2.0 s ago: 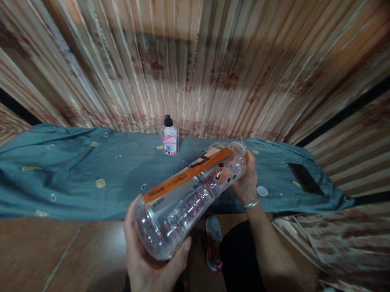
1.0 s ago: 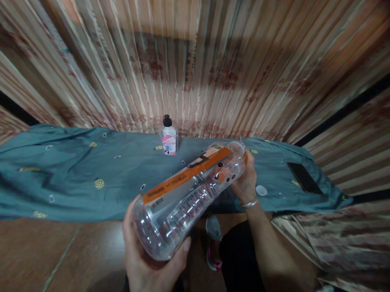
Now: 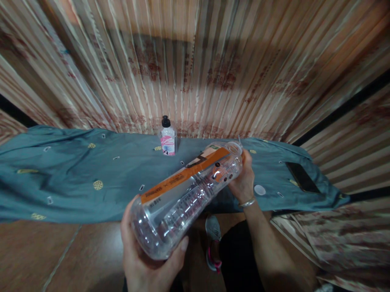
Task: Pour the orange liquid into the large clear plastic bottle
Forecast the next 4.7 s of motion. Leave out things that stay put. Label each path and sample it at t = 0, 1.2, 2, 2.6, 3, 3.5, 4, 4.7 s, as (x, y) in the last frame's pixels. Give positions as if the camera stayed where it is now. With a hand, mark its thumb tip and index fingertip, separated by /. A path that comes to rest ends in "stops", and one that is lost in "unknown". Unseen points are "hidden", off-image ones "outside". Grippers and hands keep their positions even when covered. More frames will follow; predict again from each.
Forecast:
left hand: (185, 225)/(139, 199) (182, 227)/(134, 202) (182, 234)/(134, 202) (179, 231)/(129, 202) (180, 233)/(131, 202) (183, 230)/(133, 202) (177, 232)/(129, 202) (182, 231)/(133, 202)

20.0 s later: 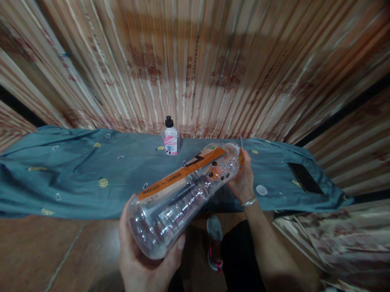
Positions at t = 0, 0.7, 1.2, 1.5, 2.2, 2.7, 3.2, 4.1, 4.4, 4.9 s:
large clear plastic bottle with orange label: (184, 197) (184, 197) (184, 198) (184, 198) (184, 196) (190, 189) stops
left hand: (180, 221)/(136, 199) (180, 222)/(137, 198) (181, 221)/(136, 199) (178, 221)/(136, 199) (175, 220)/(138, 197) (182, 215)/(142, 189) (182, 213)/(143, 184) (184, 212)/(150, 184) (183, 212)/(146, 180) (194, 225)/(148, 186)

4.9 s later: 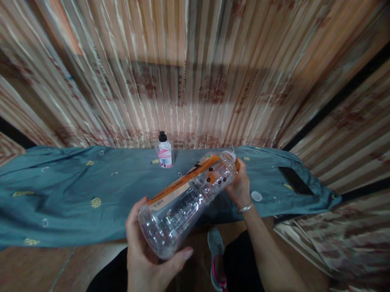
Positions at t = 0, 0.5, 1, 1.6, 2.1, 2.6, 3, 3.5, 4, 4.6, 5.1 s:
large clear plastic bottle with orange label: (186, 201) (185, 203) (182, 206) (182, 207) stops
left hand: (191, 238)/(145, 202) (182, 235)/(142, 200) (179, 237)/(139, 200) (177, 238)/(138, 200) (176, 238)/(136, 201) (176, 238)/(135, 201) (175, 239)/(134, 202) (175, 239)/(136, 202) (177, 240)/(137, 204) stops

